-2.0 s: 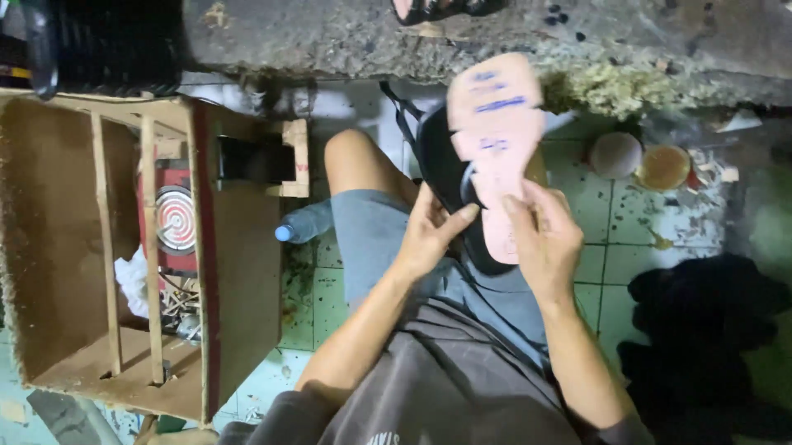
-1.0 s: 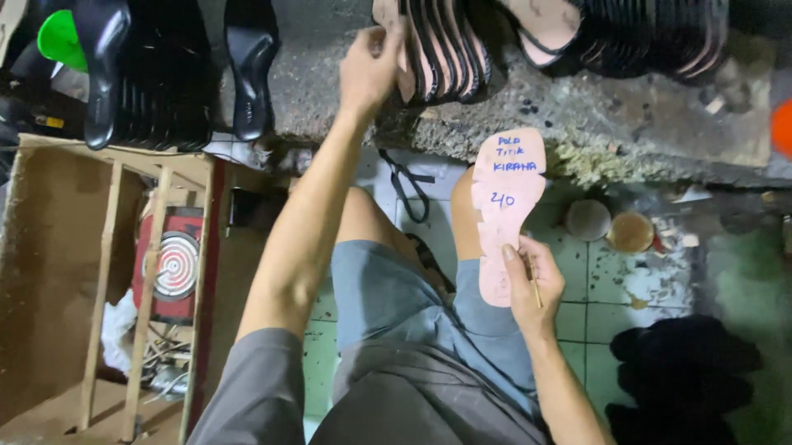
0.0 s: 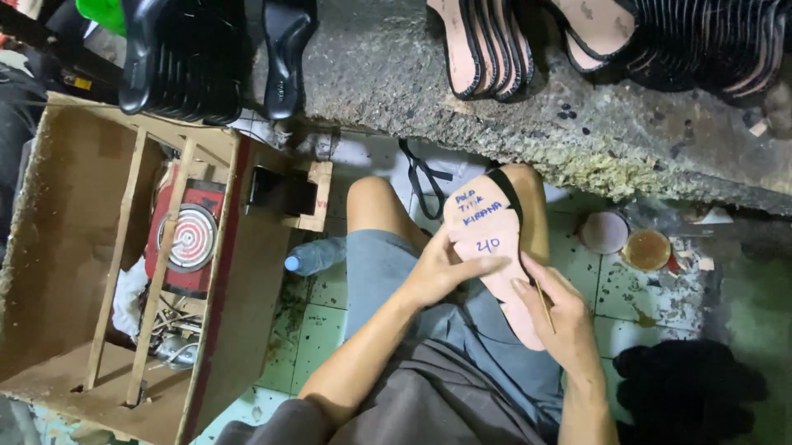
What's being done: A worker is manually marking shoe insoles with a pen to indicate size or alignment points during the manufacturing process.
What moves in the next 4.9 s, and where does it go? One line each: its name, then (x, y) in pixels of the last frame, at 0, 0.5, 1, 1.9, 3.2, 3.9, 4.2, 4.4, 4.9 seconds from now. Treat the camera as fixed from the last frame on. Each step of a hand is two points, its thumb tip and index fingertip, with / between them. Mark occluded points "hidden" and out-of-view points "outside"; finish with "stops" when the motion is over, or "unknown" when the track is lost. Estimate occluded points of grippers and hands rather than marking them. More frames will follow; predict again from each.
pink cardboard insole template with blue writing: (497, 257) (497, 247) (495, 245) (494, 240) (504, 261) (490, 291) (486, 294) (476, 274) (493, 253)
thin yellow marking pen: (544, 305) (551, 332) (552, 335) (544, 332) (583, 267) (577, 278) (583, 262) (585, 300) (603, 301)
black insole with pink underside: (515, 241) (507, 242) (513, 240) (504, 267) (523, 255) (510, 260) (508, 265) (511, 254) (508, 268)
left hand: (497, 263)/(493, 224) (489, 234)/(484, 213) (491, 233)/(487, 217) (487, 223)/(480, 209) (494, 264)/(484, 265) (490, 280)/(496, 270) (480, 283)/(484, 273) (465, 254)/(465, 242) (475, 248)/(450, 238)
right hand: (520, 286)/(520, 255) (522, 323)/(567, 295) (519, 321)/(565, 299) (514, 321)/(560, 290) (550, 249)/(540, 245) (542, 259)/(529, 255) (551, 241)/(529, 259) (566, 269)/(557, 253) (572, 270)/(588, 265)

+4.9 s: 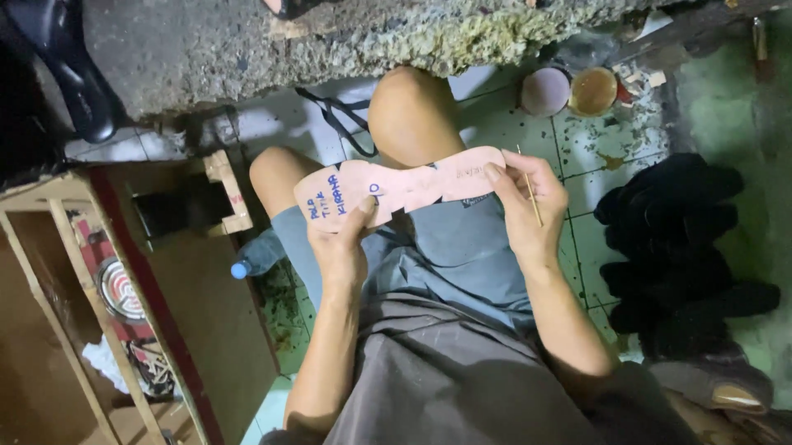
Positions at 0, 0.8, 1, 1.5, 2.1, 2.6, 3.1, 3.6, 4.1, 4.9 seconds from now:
pink cardboard insole template with blue writing: (400, 189) (384, 196) (380, 197) (374, 186) (376, 184) (395, 181) (405, 176) (364, 167) (454, 125) (445, 126)
thin yellow marking pen: (530, 188) (495, 157) (468, 153) (514, 179) (459, 231) (452, 240) (431, 238) (452, 220) (494, 205) (492, 197)
black insole with pink underside: (398, 210) (383, 182) (381, 183) (374, 211) (377, 210) (394, 208) (401, 202) (279, 142) (145, 76) (46, 47)
left hand: (375, 194)/(349, 193) (353, 203)/(343, 197) (353, 204)/(344, 198) (349, 193)/(332, 188) (345, 194)/(334, 190) (360, 188)/(343, 188) (373, 187)/(354, 187) (353, 178)/(323, 140) (137, 109)/(116, 87) (85, 62)/(40, 47)
right hand: (487, 169)/(503, 155) (455, 171)/(452, 177) (436, 170)/(443, 184) (481, 162)/(475, 158) (436, 201)/(444, 220) (421, 217)/(432, 233) (403, 214)/(413, 231) (415, 209)/(413, 166) (462, 177)/(466, 159) (460, 176)/(462, 156)

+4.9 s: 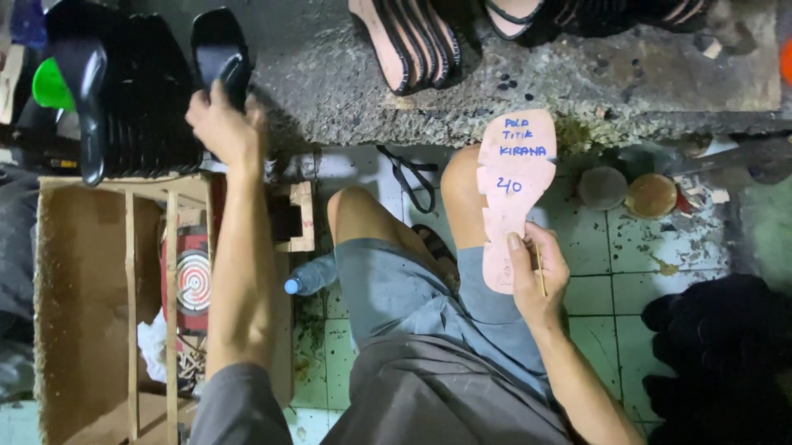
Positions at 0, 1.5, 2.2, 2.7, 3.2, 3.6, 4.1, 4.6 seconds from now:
pink cardboard insole template with blue writing: (510, 198) (463, 236) (461, 235) (457, 233) (469, 247) (461, 251) (460, 258) (456, 280)
thin yellow marking pen: (541, 267) (512, 278) (518, 313) (513, 310) (537, 273) (512, 249) (557, 260) (524, 257)
black insole with pink underside: (226, 84) (233, 111) stops
black insole with pink underside: (381, 37) hidden (450, 263) (443, 260) (462, 236) (455, 244) (460, 209) (465, 246)
left hand: (246, 98)/(222, 83) (452, 242)/(440, 203) (453, 214)/(442, 213) (447, 208)/(436, 210) (454, 254)/(448, 256) (451, 252)/(450, 256) (455, 248)/(445, 227) (450, 270)/(454, 261)
right hand: (515, 242)/(519, 226) (485, 263)/(489, 231) (488, 303)/(523, 268) (486, 305)/(519, 265) (503, 259)/(495, 251) (480, 232)/(477, 236) (518, 242)/(512, 229) (482, 243)/(475, 239)

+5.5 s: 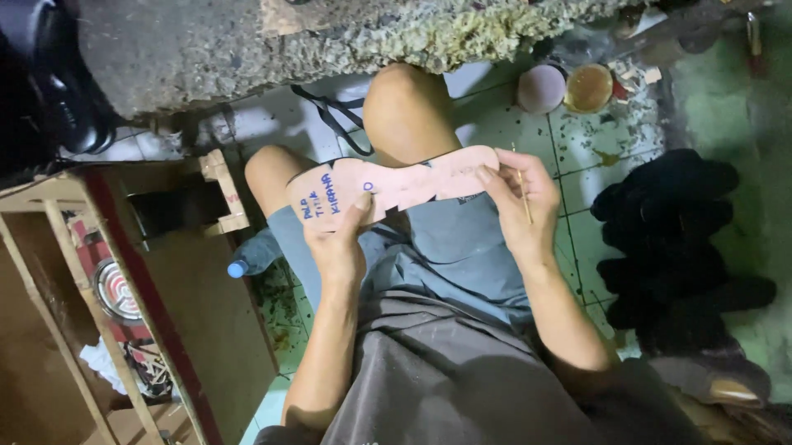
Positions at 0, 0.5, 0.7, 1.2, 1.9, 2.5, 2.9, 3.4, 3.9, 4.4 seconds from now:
pink cardboard insole template with blue writing: (394, 187) (376, 192) (378, 195) (377, 194) (379, 191) (368, 187) (367, 187) (397, 177) (390, 180) (397, 104)
thin yellow marking pen: (523, 189) (500, 165) (523, 163) (466, 143) (462, 141) (454, 234) (450, 235) (426, 237) (460, 238) (466, 202)
black insole with pink underside: (392, 210) (373, 174) (379, 181) (379, 181) (382, 177) (360, 213) (360, 213) (387, 206) (374, 210) (342, 153)
left hand: (367, 193)/(342, 187) (350, 197)/(334, 185) (357, 200)/(345, 192) (347, 199)/(343, 194) (350, 198)/(343, 194) (337, 196)/(327, 191) (338, 194)/(327, 191) (367, 187)/(356, 185) (363, 182)/(350, 177) (387, 187)/(370, 164)
right hand: (479, 171)/(496, 151) (498, 174)/(496, 149) (472, 150)/(469, 141) (433, 162)/(433, 164) (432, 153)/(439, 164) (427, 207)/(434, 223) (426, 208)/(436, 223) (396, 215)/(408, 229) (411, 218)/(418, 214) (413, 198)/(442, 139)

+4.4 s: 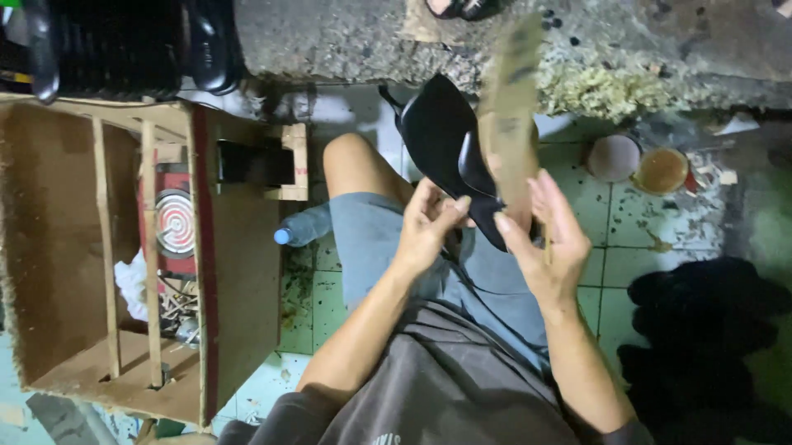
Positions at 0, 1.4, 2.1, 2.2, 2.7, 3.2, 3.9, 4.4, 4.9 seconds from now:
pink cardboard insole template with blue writing: (511, 130) (529, 152) (502, 160) (510, 168) (482, 188) (486, 192) (480, 188) (443, 204) (494, 214)
thin yellow marking pen: (547, 237) (547, 231) (532, 232) (529, 232) (533, 257) (540, 281) (532, 278) (568, 285) (570, 226)
black insole with pink underside: (455, 158) (200, 19) stops
black insole with pink underside: (438, 6) (438, 6) (451, 139) (474, 172) (481, 203) (487, 231) (484, 226) (429, 175) (489, 210)
left hand: (465, 202)/(454, 176) outside (442, 200)/(442, 170) (476, 226)/(476, 191) (475, 175)/(467, 170) (474, 183)/(469, 164) (468, 169)/(462, 164) (448, 198)/(440, 194) (470, 221)/(448, 224)
right hand: (496, 219)/(541, 174) (507, 213)/(537, 180) (522, 209)/(525, 184) (514, 205)/(518, 172) (494, 251)/(537, 204) (509, 277)/(561, 241) (506, 267)/(548, 235) (551, 266)/(547, 252) (528, 214)/(519, 218)

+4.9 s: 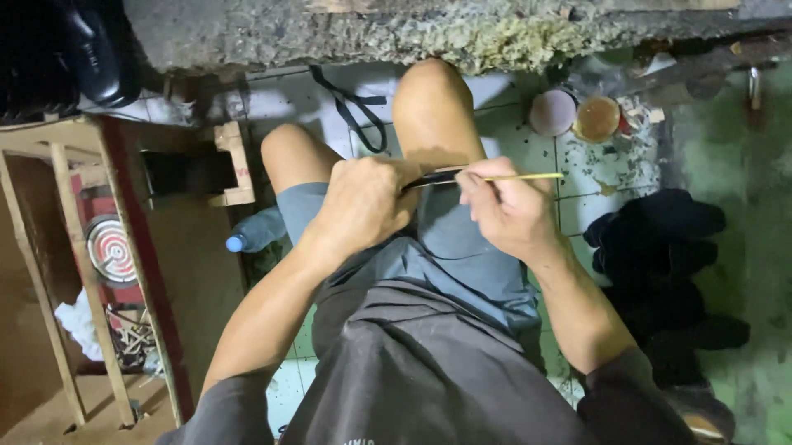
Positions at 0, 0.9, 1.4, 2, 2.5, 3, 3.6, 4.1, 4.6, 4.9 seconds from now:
pink cardboard insole template with blue writing: (439, 180) (429, 188) (420, 222) (391, 175) (412, 174) (398, 179) (399, 178) (388, 177) (390, 174) (403, 169)
thin yellow marking pen: (510, 178) (552, 189) (498, 183) (486, 224) (537, 198) (564, 180) (481, 146) (474, 185) (468, 222) (474, 228)
black insole with pink underside: (433, 177) (434, 125) (401, 178) (398, 157) (409, 196) (400, 162) (401, 164) (386, 202) (389, 198) (402, 195)
left hand: (417, 191)/(396, 198) (416, 184)/(408, 158) (413, 206)/(398, 187) (364, 168)/(349, 154) (386, 179)/(362, 175) (371, 187)/(358, 173) (371, 180)/(361, 184) (362, 180)/(339, 176) (360, 179)/(347, 172) (372, 176)/(352, 173)
right hand: (469, 173)/(461, 179) (502, 171)/(494, 158) (456, 171)/(443, 171) (450, 232)/(454, 182) (502, 171)/(514, 157) (521, 158)/(512, 147) (455, 159)/(457, 172) (475, 179)/(483, 180) (448, 194)/(453, 209) (446, 202)/(456, 219)

